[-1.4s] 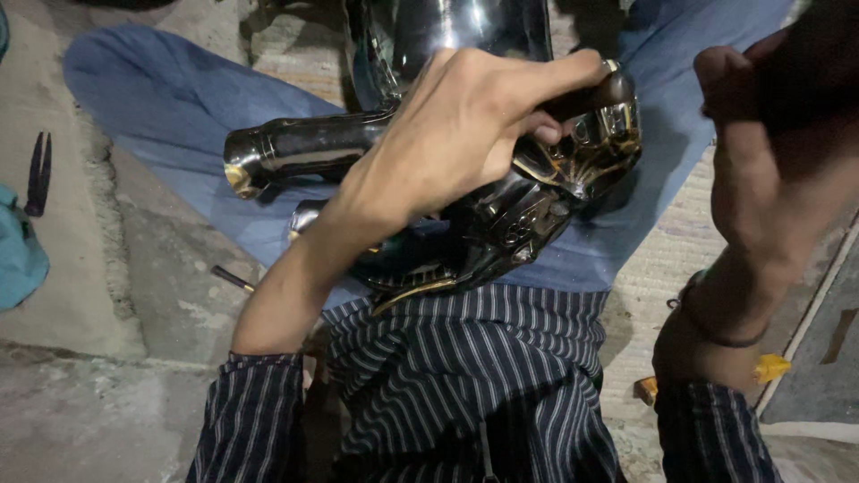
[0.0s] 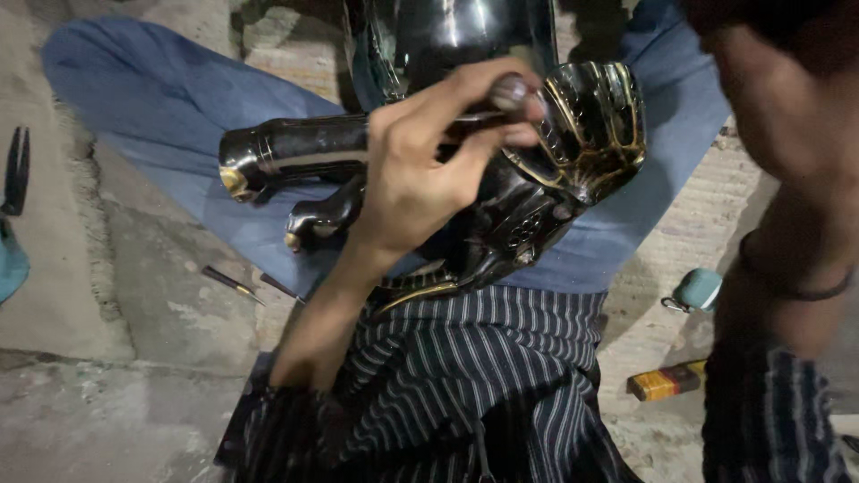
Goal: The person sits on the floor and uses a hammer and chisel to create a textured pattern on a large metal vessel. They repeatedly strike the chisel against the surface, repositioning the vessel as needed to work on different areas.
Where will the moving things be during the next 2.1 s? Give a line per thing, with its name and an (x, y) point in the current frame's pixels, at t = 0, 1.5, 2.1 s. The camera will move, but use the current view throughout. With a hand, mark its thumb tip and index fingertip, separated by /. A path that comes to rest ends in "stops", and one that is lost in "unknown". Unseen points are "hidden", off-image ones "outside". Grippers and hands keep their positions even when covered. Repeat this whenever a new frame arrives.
metal chisel: (502, 102) (562, 123) (642, 171)
wooden mallet: (785, 20) (689, 97) (707, 185)
left hand: (513, 117)/(524, 83) (542, 126)/(607, 93) (593, 165)/(662, 139)
right hand: (698, 68)/(690, 28) (731, 126)/(735, 81) (680, 221)/(782, 199)

